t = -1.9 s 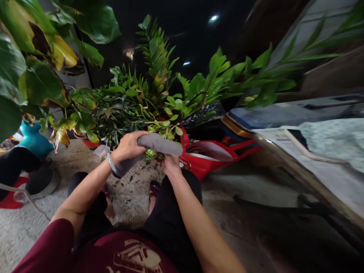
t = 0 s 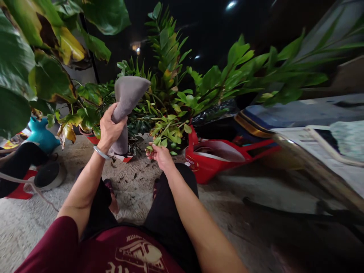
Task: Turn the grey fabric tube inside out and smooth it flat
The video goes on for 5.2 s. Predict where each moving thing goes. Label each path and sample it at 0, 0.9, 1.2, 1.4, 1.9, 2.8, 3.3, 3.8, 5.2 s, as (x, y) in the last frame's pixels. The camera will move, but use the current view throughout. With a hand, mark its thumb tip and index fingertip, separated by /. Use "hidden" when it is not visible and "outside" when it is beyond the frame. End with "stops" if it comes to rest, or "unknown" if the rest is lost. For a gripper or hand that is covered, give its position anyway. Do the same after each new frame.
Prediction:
grey fabric tube: (124, 108) (113, 152) (97, 122) (113, 152) (104, 146) (105, 127) (120, 139) (114, 153) (104, 162)
left hand: (126, 122)/(123, 109) (115, 156)/(115, 145) (99, 128)/(94, 118) (115, 154)/(112, 145) (108, 148)/(103, 140) (108, 136)/(101, 123) (120, 141)/(122, 127) (113, 155)/(115, 141) (108, 166)/(101, 158)
right hand: (150, 144)/(150, 144) (131, 134)/(133, 135) (130, 137)/(134, 138) (128, 144)/(132, 144) (127, 145)/(131, 146) (128, 143)/(132, 144) (130, 145)/(132, 147) (130, 145)/(132, 146) (117, 161)/(115, 161)

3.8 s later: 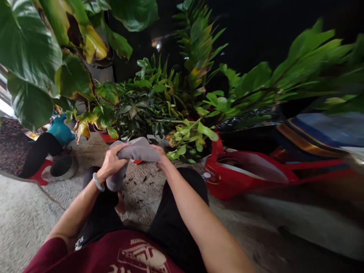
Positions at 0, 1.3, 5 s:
grey fabric tube: (126, 154) (115, 162) (123, 169)
left hand: (125, 155)/(129, 142) (118, 166)/(112, 157) (116, 135)/(114, 141)
right hand: (143, 147)/(145, 148) (128, 162)/(126, 161) (119, 160)/(121, 157)

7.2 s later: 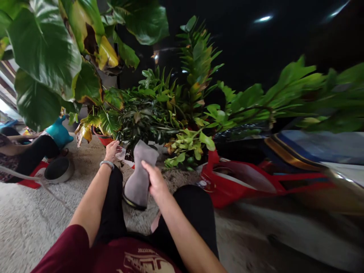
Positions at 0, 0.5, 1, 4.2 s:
grey fabric tube: (140, 174) (130, 165) (121, 151) (129, 160)
right hand: (141, 159)/(141, 161) (124, 156)/(127, 156) (119, 149)/(120, 147) (125, 156)/(127, 155)

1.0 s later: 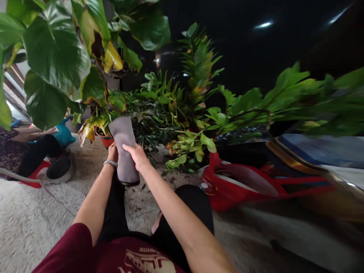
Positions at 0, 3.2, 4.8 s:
grey fabric tube: (125, 150) (133, 160) (126, 159)
right hand: (123, 148)/(124, 147) (129, 155)/(130, 155) (124, 152)/(125, 153)

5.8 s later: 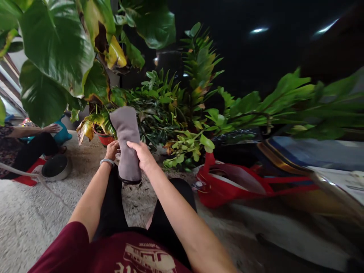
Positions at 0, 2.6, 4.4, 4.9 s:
grey fabric tube: (128, 145) (125, 141) (133, 176) (134, 176)
right hand: (127, 146)/(128, 145) (123, 145)/(125, 143) (126, 160)/(128, 160) (129, 163)/(130, 163)

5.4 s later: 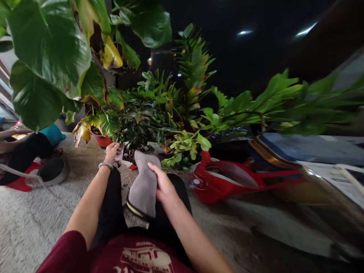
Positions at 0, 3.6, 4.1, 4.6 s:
grey fabric tube: (144, 184) (124, 156) (124, 157) (128, 157)
right hand: (147, 158)/(147, 163) (120, 151)/(121, 150) (121, 153)/(121, 152) (126, 156)/(127, 154)

